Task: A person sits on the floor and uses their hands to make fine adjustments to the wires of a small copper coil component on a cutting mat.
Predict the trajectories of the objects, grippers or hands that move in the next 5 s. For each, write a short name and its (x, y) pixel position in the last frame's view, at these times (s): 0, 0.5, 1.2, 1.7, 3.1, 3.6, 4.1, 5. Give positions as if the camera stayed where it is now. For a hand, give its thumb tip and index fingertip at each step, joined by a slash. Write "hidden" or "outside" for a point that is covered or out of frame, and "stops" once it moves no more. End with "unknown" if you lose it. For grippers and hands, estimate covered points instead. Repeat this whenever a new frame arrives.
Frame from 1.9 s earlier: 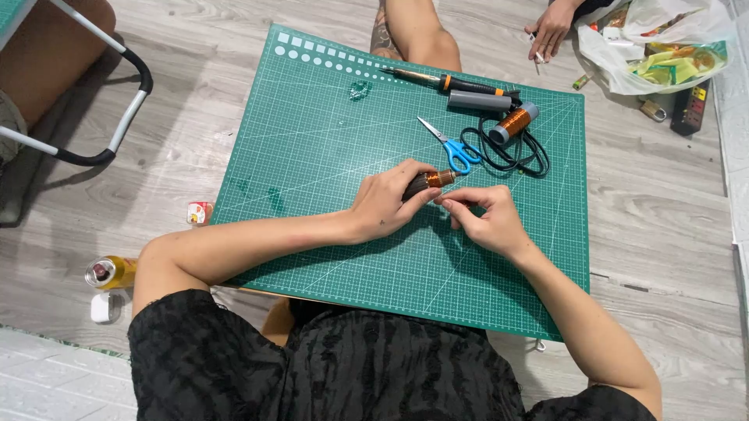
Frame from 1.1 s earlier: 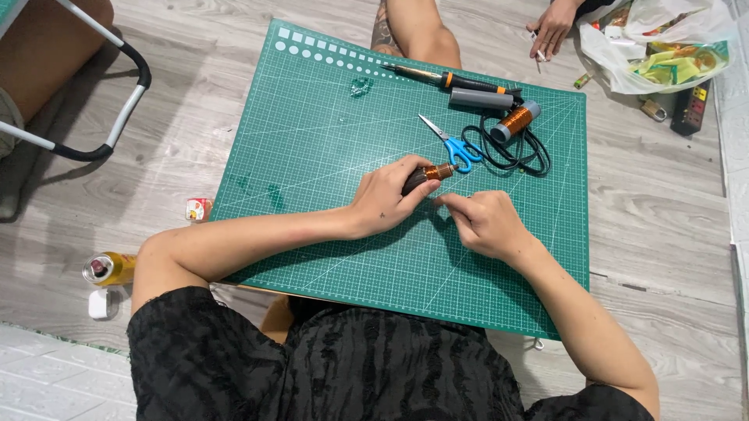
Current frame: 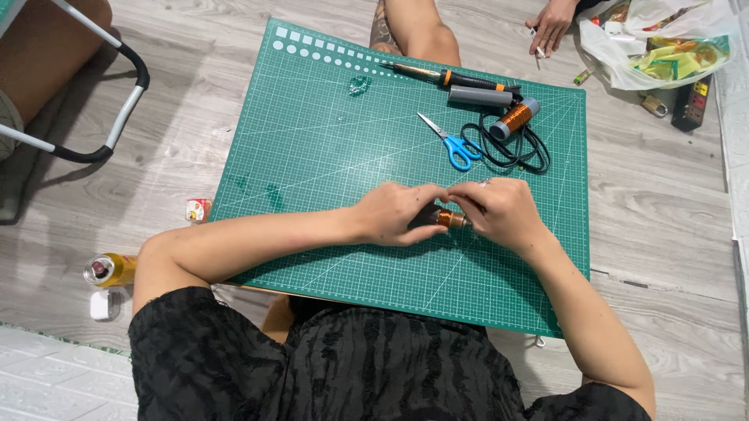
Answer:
small motor armature with copper coil: (441, 218) (433, 205) (430, 181) (427, 173) (435, 205) (434, 188) (422, 164) (417, 157)
left hand: (442, 224)/(445, 198) (436, 216)/(437, 191) (440, 190)/(432, 168) (437, 181)/(430, 164) (434, 213)/(433, 191) (441, 202)/(437, 174) (429, 168)/(425, 161) (423, 157)/(422, 159)
right hand: (459, 192)/(453, 193) (446, 200)/(447, 204) (451, 200)/(445, 202) (455, 200)/(440, 205) (445, 202)/(445, 207) (451, 201)/(443, 203) (451, 197)/(440, 198) (463, 200)/(439, 200)

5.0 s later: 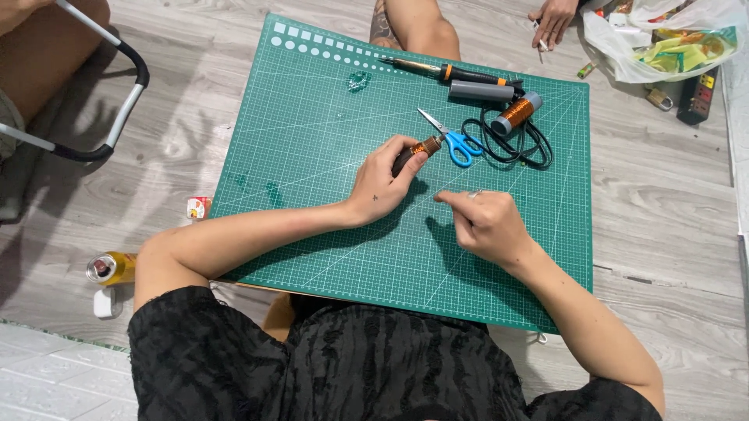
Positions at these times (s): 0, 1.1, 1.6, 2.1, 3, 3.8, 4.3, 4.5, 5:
small motor armature with copper coil: (417, 152) (442, 209) (438, 221) (435, 180) (435, 194) (436, 194) (433, 198) (433, 195) (433, 187)
left hand: (423, 152)/(422, 154) (445, 216)/(451, 202) (436, 231)/(448, 190) (442, 198)/(437, 166) (442, 206)/(442, 178) (438, 198)/(445, 186) (442, 209)/(436, 186) (444, 203)/(438, 183) (440, 196)/(442, 176)
right hand: (463, 195)/(439, 196) (472, 188)/(450, 188) (456, 186)/(450, 185) (453, 191)/(444, 192) (460, 198)/(450, 197) (452, 200)/(447, 204) (453, 202)/(450, 210) (454, 203)/(450, 209) (448, 199)/(447, 206)

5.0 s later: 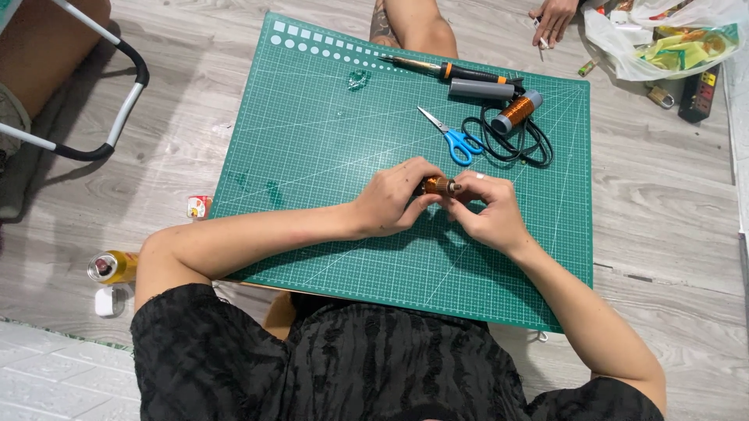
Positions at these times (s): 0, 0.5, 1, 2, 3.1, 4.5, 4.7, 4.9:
small motor armature with copper coil: (433, 185) (425, 173) (424, 167) (428, 172) (438, 208) (430, 177) stops
left hand: (440, 194)/(443, 174) (439, 181)/(432, 165) (437, 173)/(429, 161) (442, 178)/(434, 164) (443, 230)/(441, 189) (447, 192)/(428, 167) stops
right hand: (448, 197)/(447, 204) (449, 188)/(444, 191) (454, 190)/(436, 190) (457, 199)/(438, 207) (453, 187)/(453, 187) (456, 194)/(443, 200) stops

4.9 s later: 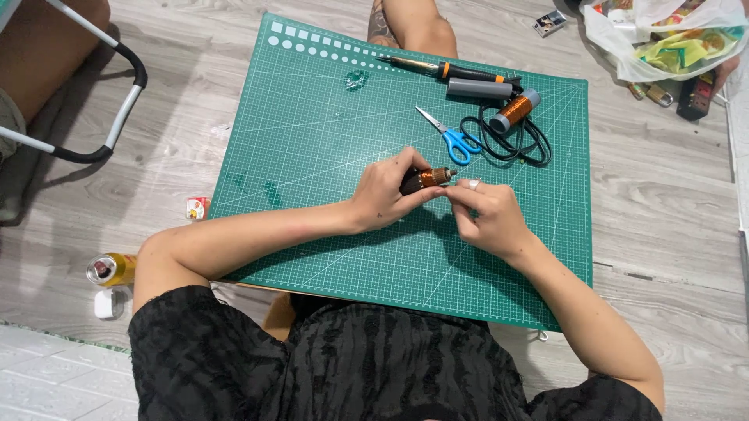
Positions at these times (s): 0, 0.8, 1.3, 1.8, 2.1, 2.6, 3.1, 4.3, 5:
small motor armature with copper coil: (427, 179) (428, 182) (426, 181) (434, 203) (432, 204) (437, 221) (435, 222) (434, 220) (437, 212)
left hand: (442, 189)/(424, 168) (441, 189)/(425, 173) (439, 187)/(425, 173) (444, 212)/(434, 195) (443, 214)/(432, 194) (446, 236)/(439, 211) (443, 234)/(437, 211) (435, 229)/(430, 207) (444, 217)/(433, 200)
right hand: (457, 192)/(444, 203) (457, 191)/(441, 203) (452, 191)/(446, 206) (443, 208)/(460, 222) (446, 215)/(444, 218) (449, 193)/(445, 191) (447, 191)/(446, 189) (451, 187)/(449, 187) (451, 188)/(452, 190)

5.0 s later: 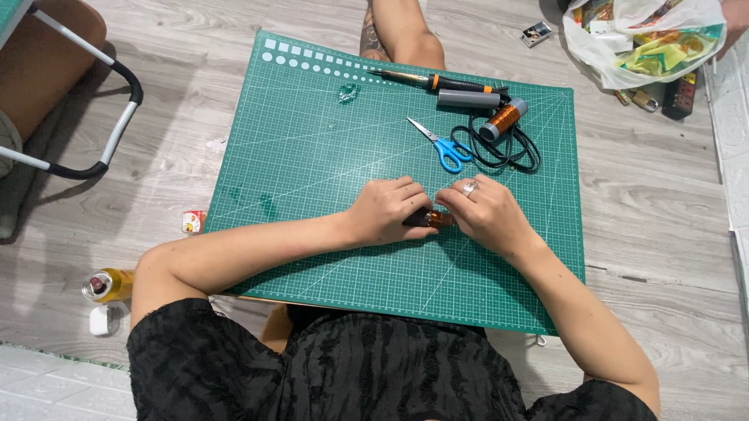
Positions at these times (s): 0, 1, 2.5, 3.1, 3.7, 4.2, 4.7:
small motor armature with copper coil: (428, 218) (426, 203) (429, 194) (426, 187) (425, 186) (433, 202) (433, 203)
left hand: (436, 223)/(424, 206) (432, 208)/(428, 192) (424, 203)/(419, 194) (426, 195)/(420, 183) (427, 195)/(423, 176) (433, 212)/(432, 192) (431, 209)/(435, 192)
right hand: (441, 194)/(443, 195) (441, 197)/(437, 197) (446, 208)/(432, 209) (445, 204)/(431, 205) (447, 199)/(436, 203) (456, 208)/(439, 201) (457, 212)/(440, 203)

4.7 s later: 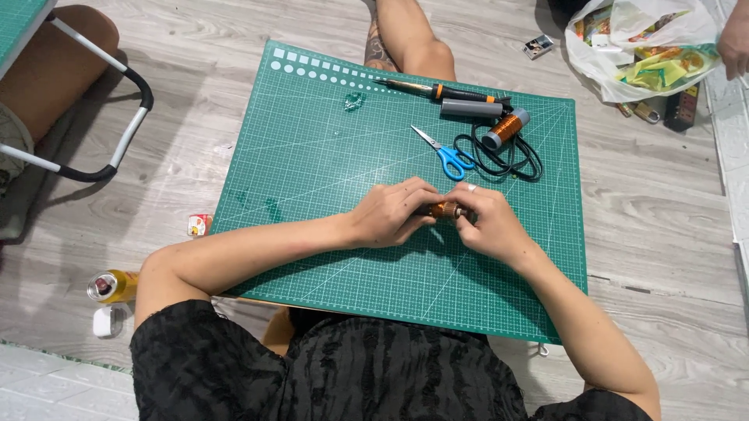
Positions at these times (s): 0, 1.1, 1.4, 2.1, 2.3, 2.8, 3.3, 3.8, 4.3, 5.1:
small motor armature with copper coil: (437, 209) (429, 206) (427, 203) (406, 167) (404, 159) (409, 166) (409, 165) (417, 180) stops
left hand: (435, 214)/(439, 198) (434, 214)/(437, 193) (434, 211)/(434, 191) (424, 172)/(421, 161) (422, 165)/(419, 154) (426, 174)/(424, 161) (425, 175)/(424, 162) (429, 192)/(433, 179) stops
right hand: (460, 218)/(443, 209) (446, 214)/(440, 215) (450, 211)/(440, 206) (476, 187)/(458, 190) (480, 187)/(459, 187) (450, 192)/(442, 183) (454, 186)/(441, 182) (430, 195)/(438, 187) (436, 195)/(437, 191) (439, 195)/(435, 189)

